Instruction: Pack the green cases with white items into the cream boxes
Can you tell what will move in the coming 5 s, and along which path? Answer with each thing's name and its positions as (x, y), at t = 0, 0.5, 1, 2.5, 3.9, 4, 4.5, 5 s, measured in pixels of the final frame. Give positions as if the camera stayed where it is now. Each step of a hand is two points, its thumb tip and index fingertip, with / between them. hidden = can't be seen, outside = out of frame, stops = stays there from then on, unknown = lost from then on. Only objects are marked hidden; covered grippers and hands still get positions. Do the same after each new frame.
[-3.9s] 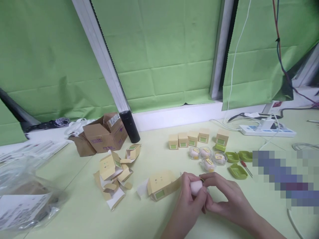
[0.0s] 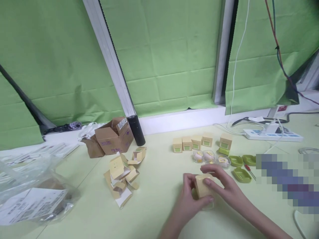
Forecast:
cream box with green label: (204, 187) (205, 189) (200, 184) (179, 151) stops
green case: (241, 175) (241, 175) (241, 175) (238, 175) (202, 173) (202, 174) (207, 181) (210, 179)
right hand: (206, 180)/(200, 171) (204, 177)/(200, 176) (206, 168)/(202, 164) (249, 182)/(245, 186) (210, 173)/(206, 167) (208, 177)/(203, 170) (210, 180)/(204, 181) (212, 177)/(207, 181)

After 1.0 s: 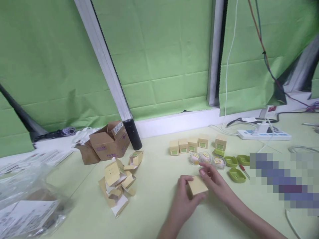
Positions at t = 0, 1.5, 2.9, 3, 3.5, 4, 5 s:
cream box with green label: (197, 187) (176, 155) stops
green case: (236, 175) (233, 176) (197, 177) (198, 178) (202, 184) (205, 182) (204, 181)
clear plastic cover: hidden (184, 186) hidden hidden hidden hidden (186, 179)
left hand: (201, 195)/(190, 181) (188, 194)/(183, 173) (191, 179)/(192, 173) (193, 180)/(191, 173) (200, 185)/(200, 178) (201, 181)/(204, 176) (198, 184)/(203, 185)
right hand: (203, 171)/(199, 167) (244, 184)/(241, 187) (206, 177)/(202, 170) (204, 180)/(200, 174) (206, 184)/(201, 185) (208, 180)/(203, 184) (206, 184)/(205, 189)

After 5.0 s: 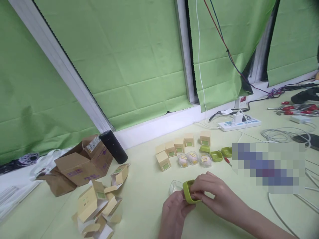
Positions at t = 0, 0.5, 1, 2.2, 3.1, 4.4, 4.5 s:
green case: (190, 192) (189, 206) (190, 200) (193, 199) (201, 212) (195, 221) (196, 217)
white egg-shaped item: (199, 193) (199, 193) (199, 193) (183, 197) (191, 207) (186, 214) (186, 213)
small yellow loop: hidden (190, 206) (180, 200) (200, 197) (209, 213) hidden hidden
left hand: (185, 196)/(190, 195) (194, 210)/(193, 206) (185, 199)/(182, 202) (180, 194)/(184, 198) (195, 212)/(190, 203) (190, 207)/(189, 209) (189, 206)/(189, 208)
right hand: (194, 193)/(193, 198) (199, 205)/(186, 200) (204, 191)/(209, 190) (195, 208)/(181, 189) (201, 217)/(193, 206) (190, 205)/(191, 209) (193, 202)/(190, 204)

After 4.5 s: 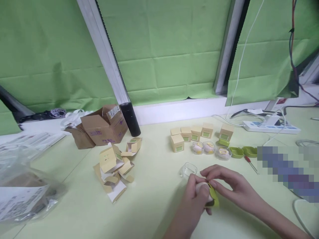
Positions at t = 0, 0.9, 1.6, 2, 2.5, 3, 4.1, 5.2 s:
green case: (213, 197) (210, 194) (203, 191) (205, 190) (217, 168) (201, 182) hidden hidden
white egg-shaped item: (202, 191) (203, 191) (197, 187) (199, 189) (208, 166) hidden hidden hidden
clear plastic cover: (188, 171) (188, 171) (188, 171) (188, 171) (188, 173) (195, 185) hidden hidden
cream box with green label: (108, 159) (108, 159) (108, 159) (108, 159) (108, 159) (108, 159) (211, 193) (184, 176)
left hand: (207, 185)/(205, 187) (209, 194)/(206, 187) (199, 178)/(197, 180) (207, 186)/(200, 184) (193, 176)/(183, 164) (206, 196)/(193, 171) (213, 204)/(197, 170) (182, 172)/(182, 165)
right hand: (212, 184)/(209, 185) (216, 197)/(207, 193) (206, 190)/(199, 183) (214, 194)/(206, 189) (209, 173)/(210, 162) (203, 193)/(191, 176) (218, 155)/(210, 153) (206, 204)/(190, 202)

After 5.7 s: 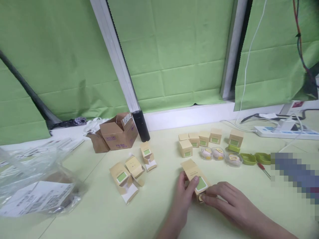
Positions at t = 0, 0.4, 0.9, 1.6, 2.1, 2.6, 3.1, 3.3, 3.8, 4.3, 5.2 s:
cream box with green label: (196, 179) (198, 181) (206, 186) (209, 188) (184, 167) (172, 148) stops
green case: (248, 159) (248, 159) (248, 159) (248, 159) (248, 159) (248, 159) (248, 159) (248, 159) (246, 156) (207, 170) (202, 172)
white egg-shaped item: (233, 159) (233, 159) (233, 159) (233, 159) (233, 159) (220, 171) (204, 185) (210, 191) (219, 185) (229, 178) (212, 185)
clear plastic cover: (233, 161) (233, 161) (233, 161) (233, 161) (233, 161) (221, 172) (205, 187) (209, 192) (198, 184) (194, 177) (194, 177)
small yellow loop: (233, 157) (233, 157) (233, 157) (233, 157) (233, 157) (233, 157) (233, 157) (233, 157) (233, 157) (233, 157) (220, 169)
left hand: (196, 178)/(195, 171) (197, 178)/(198, 172) (212, 200)/(199, 179) (213, 201)/(200, 178) (185, 171)/(183, 164) (188, 156)/(185, 143) (212, 195)/(211, 175) (217, 203)/(214, 178) (202, 188)/(196, 173) (208, 195)/(193, 166) (201, 175)/(204, 166)
right hand: (212, 204)/(199, 201) (213, 201)/(206, 201) (216, 180)/(209, 170) (213, 175)/(206, 177) (216, 171)/(210, 168) (230, 161)/(226, 147) (208, 174)/(203, 179) (206, 183)/(204, 185) (232, 159)/(226, 159) (214, 177)/(218, 183) (221, 167)/(216, 166)

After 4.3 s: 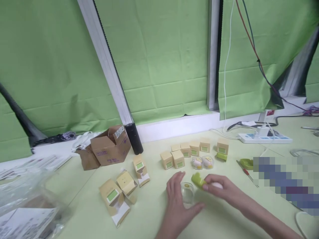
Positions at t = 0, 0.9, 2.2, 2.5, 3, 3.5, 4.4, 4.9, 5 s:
green case: (198, 180) (193, 182) (202, 188) (205, 195) (209, 208) (190, 183) (200, 203) (200, 212) (198, 211)
white egg-shaped item: (216, 187) (202, 195) (202, 195) (202, 195) (202, 195) (202, 195) (208, 202) (208, 207) (206, 209)
small yellow loop: (187, 187) (210, 178) hidden hidden hidden hidden hidden hidden hidden
left hand: (199, 206)/(185, 177) (190, 185)/(193, 176) (206, 196)/(202, 185) (203, 195)/(203, 195) (209, 204)/(202, 203) (190, 184)/(188, 173) (195, 185)/(213, 191) (194, 189)/(207, 210) (193, 188)/(205, 208)
right hand: (202, 186)/(207, 193) (208, 176)/(205, 175) (206, 187)/(207, 192) (205, 189)/(209, 195) (215, 227)/(201, 196) (207, 212)/(200, 172) (205, 213)/(198, 194) (205, 212)/(193, 199) (204, 213)/(191, 198)

